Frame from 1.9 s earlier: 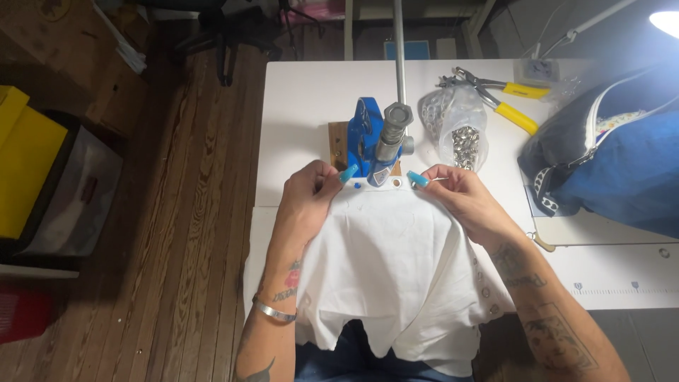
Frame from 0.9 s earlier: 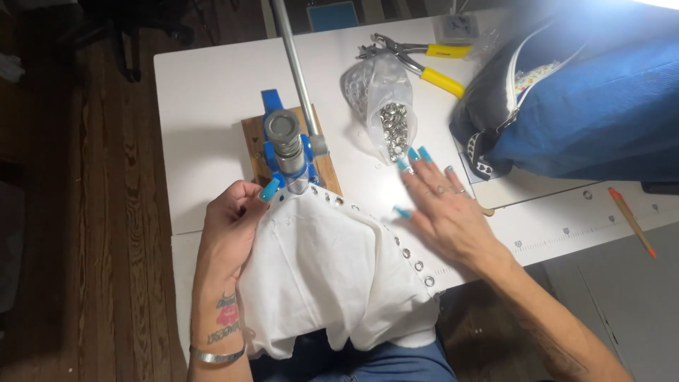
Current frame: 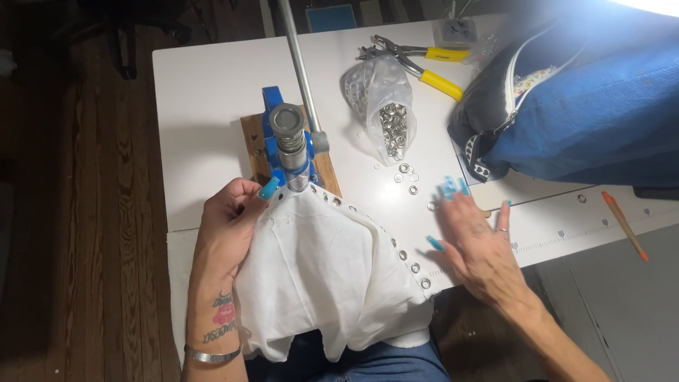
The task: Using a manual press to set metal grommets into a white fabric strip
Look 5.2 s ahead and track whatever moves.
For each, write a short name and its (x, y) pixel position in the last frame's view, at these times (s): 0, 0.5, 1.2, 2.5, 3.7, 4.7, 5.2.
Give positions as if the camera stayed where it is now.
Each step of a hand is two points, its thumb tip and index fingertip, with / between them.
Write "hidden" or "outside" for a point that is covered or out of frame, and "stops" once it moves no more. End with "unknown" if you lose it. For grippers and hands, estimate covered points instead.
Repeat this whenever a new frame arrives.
white fabric with grommets: (329, 274) (330, 275) (329, 273) (329, 274) (314, 281) (322, 282) (322, 281)
thin silver grommet washer: (432, 206) hidden hidden hidden hidden (347, 178) (347, 193)
right hand: (435, 240)/(442, 195) (430, 248)/(428, 206) (435, 248)/(435, 208) (434, 281)/(429, 239) (318, 197)/(318, 187) (352, 177)/(353, 168) (348, 188)/(352, 168)

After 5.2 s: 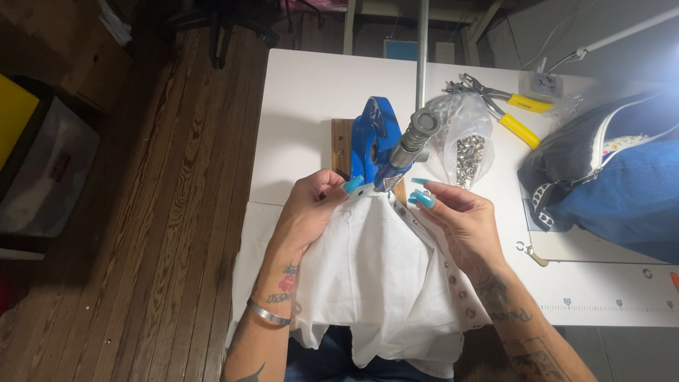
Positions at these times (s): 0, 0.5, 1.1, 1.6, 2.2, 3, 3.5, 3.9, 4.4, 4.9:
white fabric with grommets: (380, 276) (379, 275) (375, 276) (375, 272) (364, 272) (369, 272) (364, 280) (381, 280) (383, 314) (387, 316)
metal press lever with blue grip: (422, 55) (422, 55) (422, 55) (443, 96) (475, 159) (440, 97) (426, 71) stops
left hand: (350, 188)/(349, 196) (352, 186)/(350, 196) (345, 187)/(346, 193) (340, 187)/(341, 196) (339, 188)/(343, 193) (340, 182)/(344, 186) (341, 187)/(345, 192) (350, 185)/(352, 193) (362, 256)/(359, 259) (362, 256)/(356, 256)
right hand: (421, 198)/(427, 182) (385, 197)/(393, 182) (393, 218)/(389, 169) unknown

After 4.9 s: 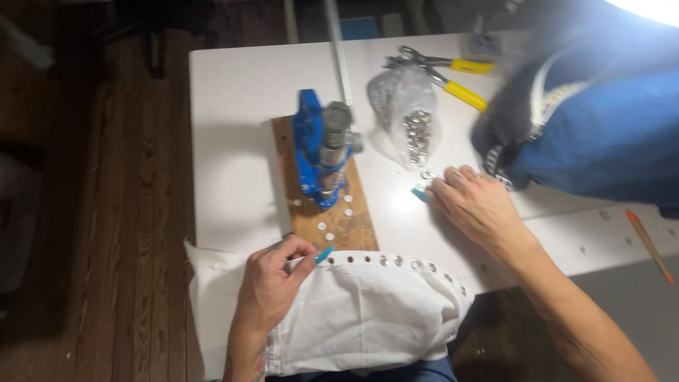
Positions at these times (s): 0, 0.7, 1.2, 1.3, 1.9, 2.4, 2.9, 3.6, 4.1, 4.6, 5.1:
white fabric with grommets: (355, 313) (342, 312) (345, 313) (345, 313) (348, 311) (356, 309) (356, 311) (346, 319) (343, 314) (346, 282) (339, 275)
silver metal grommet: (434, 193) (434, 193) hidden hidden hidden hidden hidden (327, 195) (321, 197) stops
left hand: (320, 256)/(314, 258) (313, 253)/(304, 262) (315, 256)/(307, 263) (315, 255)/(306, 263) (321, 256)/(314, 262) (323, 254)/(314, 265) (320, 256)/(313, 261) (317, 256)/(313, 262) (315, 256)/(310, 262) (276, 197)/(276, 211) (279, 190)/(279, 200)
right hand: (428, 193)/(444, 191) (404, 185)/(416, 178) (381, 189)/(366, 183) (391, 193)/(373, 191) (438, 257)/(426, 218) (499, 292)/(488, 283) (490, 282)/(496, 275) (334, 193)/(334, 168) (398, 270)/(405, 254) (384, 169)/(394, 159) (373, 173)/(383, 157)

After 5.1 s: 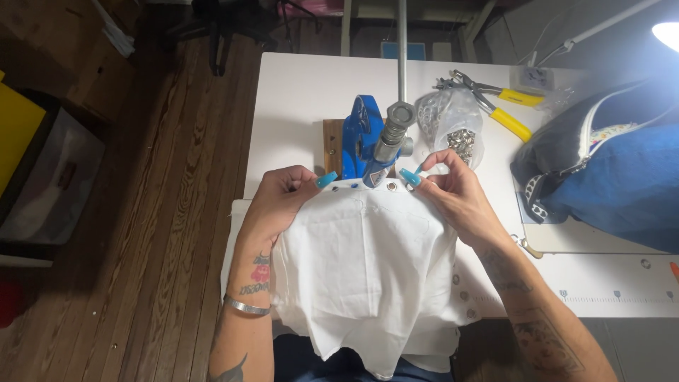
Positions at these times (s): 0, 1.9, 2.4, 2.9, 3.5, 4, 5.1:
white fabric with grommets: (364, 271) (268, 342) (240, 345) (263, 345) (319, 330) (319, 336) (374, 278)
silver metal grommet: (359, 195) (359, 195) hidden hidden (377, 194) (367, 193) hidden
left hand: (322, 183)/(320, 193) (190, 305)/(208, 273) (127, 323)/(156, 308) (170, 287)/(193, 241) (250, 243)/(261, 239) (252, 238)/(264, 235) (320, 186)/(314, 195)
right hand: (411, 180)/(422, 168) outside (297, 314)/(286, 284) (347, 312)/(335, 299) (390, 205)/(392, 186) (361, 206)/(374, 175) (450, 192)/(448, 203)

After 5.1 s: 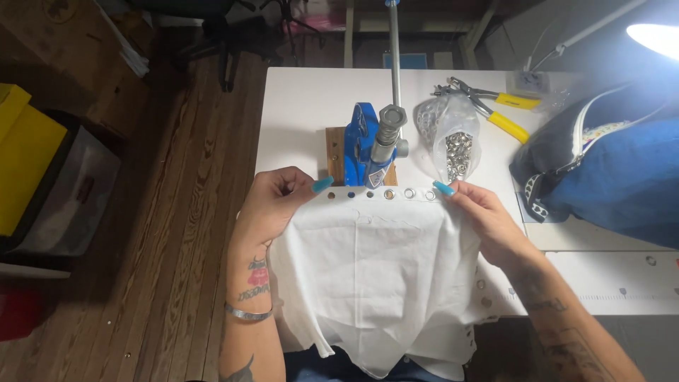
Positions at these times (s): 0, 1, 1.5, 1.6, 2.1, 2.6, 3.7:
white fabric with grommets: (373, 276) (369, 268) (374, 262) (373, 265) (373, 264) (373, 267) (350, 271)
right hand: (446, 192)/(444, 204) (428, 191)/(428, 199) (538, 213)/(548, 192) (500, 227)/(507, 203) (478, 269)/(497, 222) (499, 306)/(504, 275) (365, 190)/(374, 195)

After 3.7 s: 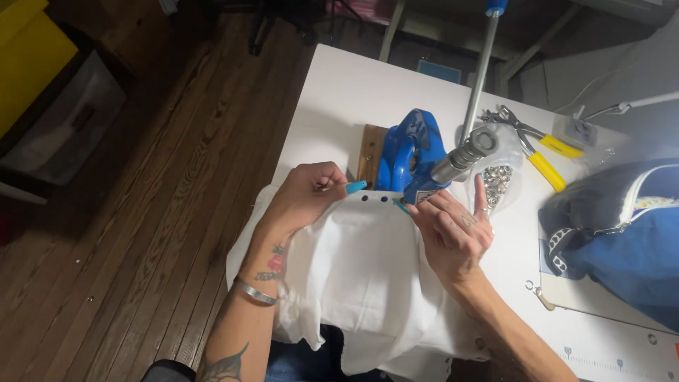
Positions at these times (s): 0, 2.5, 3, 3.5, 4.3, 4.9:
white fabric with grommets: (366, 281) (378, 282) (382, 289) (384, 290) (390, 315) (390, 312)
metal press lever with blue grip: (483, 66) (517, 238) (487, 75) (492, 82) stops
silver metal grommet: (488, 228) (488, 228) (488, 228) (488, 228) (488, 228) (475, 223)
left hand: (347, 189)/(345, 192) (348, 189)/(345, 198) (349, 190)/(343, 202) (347, 178)/(344, 187) (368, 251)/(361, 251) (367, 248)/(358, 252)
right hand: (409, 203)/(416, 211) outside (491, 52)/(476, 59) (443, 225)/(443, 237) (474, 292)/(477, 303) (490, 227)/(500, 224)

